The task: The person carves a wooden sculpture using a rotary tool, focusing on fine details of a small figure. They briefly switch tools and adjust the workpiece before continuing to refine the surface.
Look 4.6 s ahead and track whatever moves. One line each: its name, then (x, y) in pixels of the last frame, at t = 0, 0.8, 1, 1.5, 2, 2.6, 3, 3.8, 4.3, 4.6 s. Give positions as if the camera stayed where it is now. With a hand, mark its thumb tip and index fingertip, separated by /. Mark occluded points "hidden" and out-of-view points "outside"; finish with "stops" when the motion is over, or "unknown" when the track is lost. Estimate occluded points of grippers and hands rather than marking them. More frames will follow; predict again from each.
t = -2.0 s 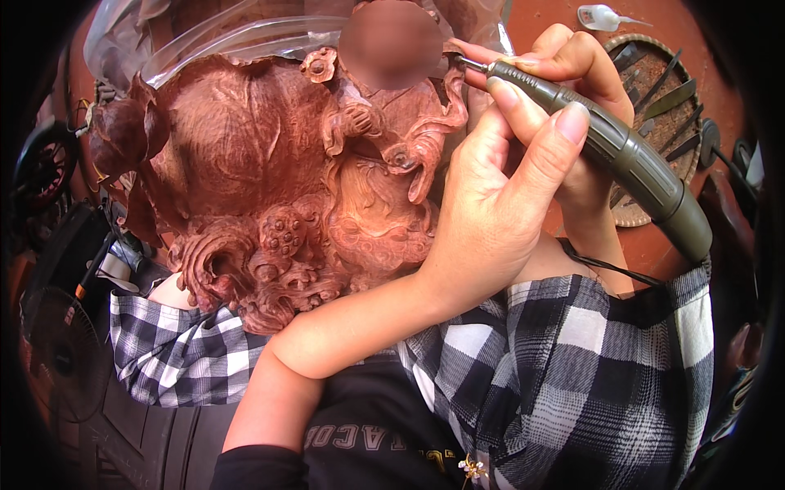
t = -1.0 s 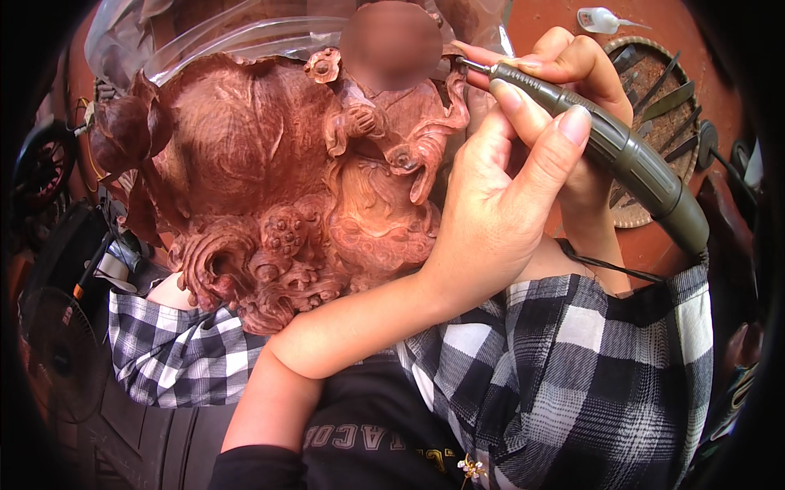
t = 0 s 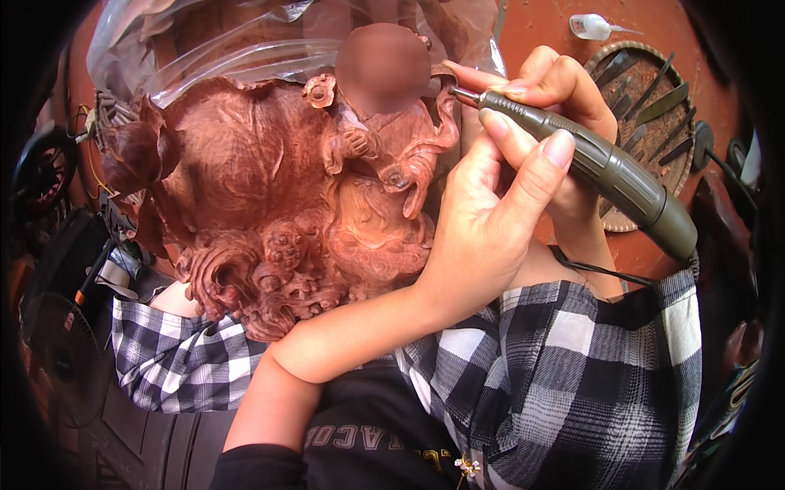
olive green rotary carving tool: (599, 162) (599, 160) (598, 161) (602, 158) (595, 147) (597, 155) (590, 146) (597, 155) (592, 167) (613, 183)
left hand: (555, 135)/(560, 155) (552, 129)/(562, 128) (548, 131)/(560, 127) (558, 132)/(562, 149) (551, 121)/(559, 125) (550, 125)/(563, 123) (543, 121)/(554, 120) (548, 124)/(559, 120) (542, 146)/(549, 137) (576, 173)/(562, 146)
right hand: (487, 116)/(517, 106) (485, 108)/(522, 102) (482, 109)/(519, 103) (486, 108)/(524, 106) (477, 109)/(514, 90) (485, 107)/(512, 96) (472, 115)/(508, 93) (478, 102)/(517, 98) (479, 130)/(511, 112) (506, 140)/(536, 117)

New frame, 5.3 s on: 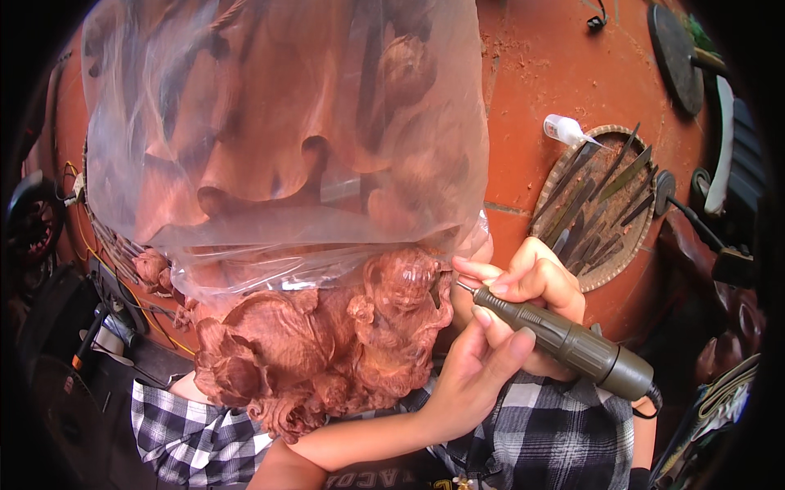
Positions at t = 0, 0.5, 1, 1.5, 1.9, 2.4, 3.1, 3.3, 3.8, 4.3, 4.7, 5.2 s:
left hand: (521, 336)/(513, 289) (514, 317)/(511, 280) (514, 322)/(504, 277) (513, 325)/(508, 286) (514, 312)/(521, 284) (516, 317)/(503, 272) (515, 325)/(521, 298) (513, 324)/(502, 283) (512, 327)/(499, 282) (513, 317)/(523, 295) (511, 317)/(508, 278) (508, 330)/(511, 286)
right hand: (472, 309)/(501, 295) (465, 299)/(491, 278) (465, 300)/(494, 286) (460, 304)/(492, 287) (462, 296)/(493, 282) (462, 297)/(493, 283) (461, 305)/(492, 291) (464, 299)/(493, 289) (458, 303)/(484, 292) (462, 303)/(495, 286) (462, 305)/(497, 291) (459, 307)/(490, 298)

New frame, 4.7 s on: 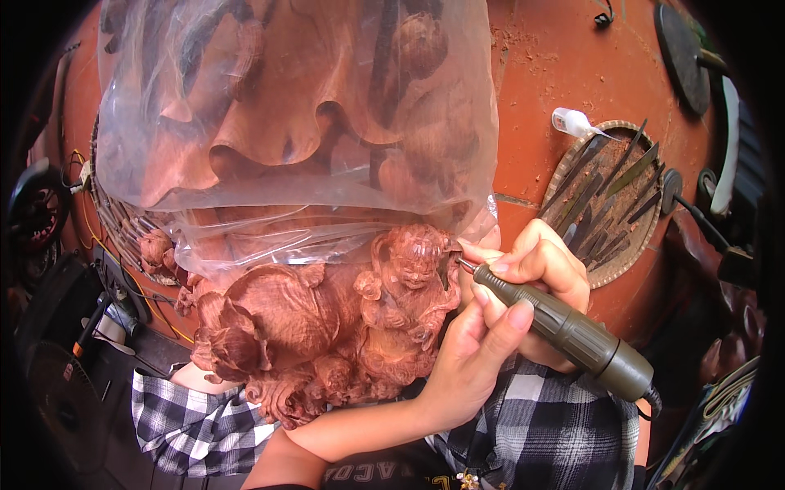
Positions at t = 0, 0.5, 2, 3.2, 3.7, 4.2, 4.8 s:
left hand: (522, 304)/(517, 268) (519, 317)/(520, 275) (520, 310)/(524, 274) (516, 317)/(523, 284) (520, 312)/(526, 279) (519, 322)/(533, 288) (524, 309)/(530, 276)
right hand: (472, 291)/(508, 277) (469, 293)/(501, 284) (468, 295)/(499, 280) (470, 303)/(500, 286) (471, 302)/(502, 281) (472, 309)/(505, 286) (477, 300)/(504, 280)

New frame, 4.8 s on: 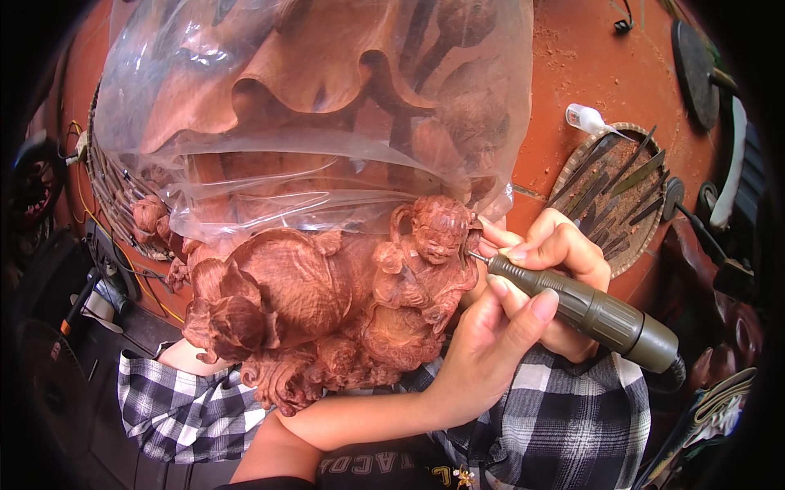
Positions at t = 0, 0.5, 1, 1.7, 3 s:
left hand: (540, 294)/(542, 264) (548, 313)/(554, 283) (542, 298)/(537, 260) (535, 300)/(541, 271) (533, 297)/(532, 264)
right hand: (493, 283)/(521, 265) (496, 291)/(526, 273) (492, 280)/(522, 262) (492, 276)/(522, 262) (492, 267)/(522, 259)

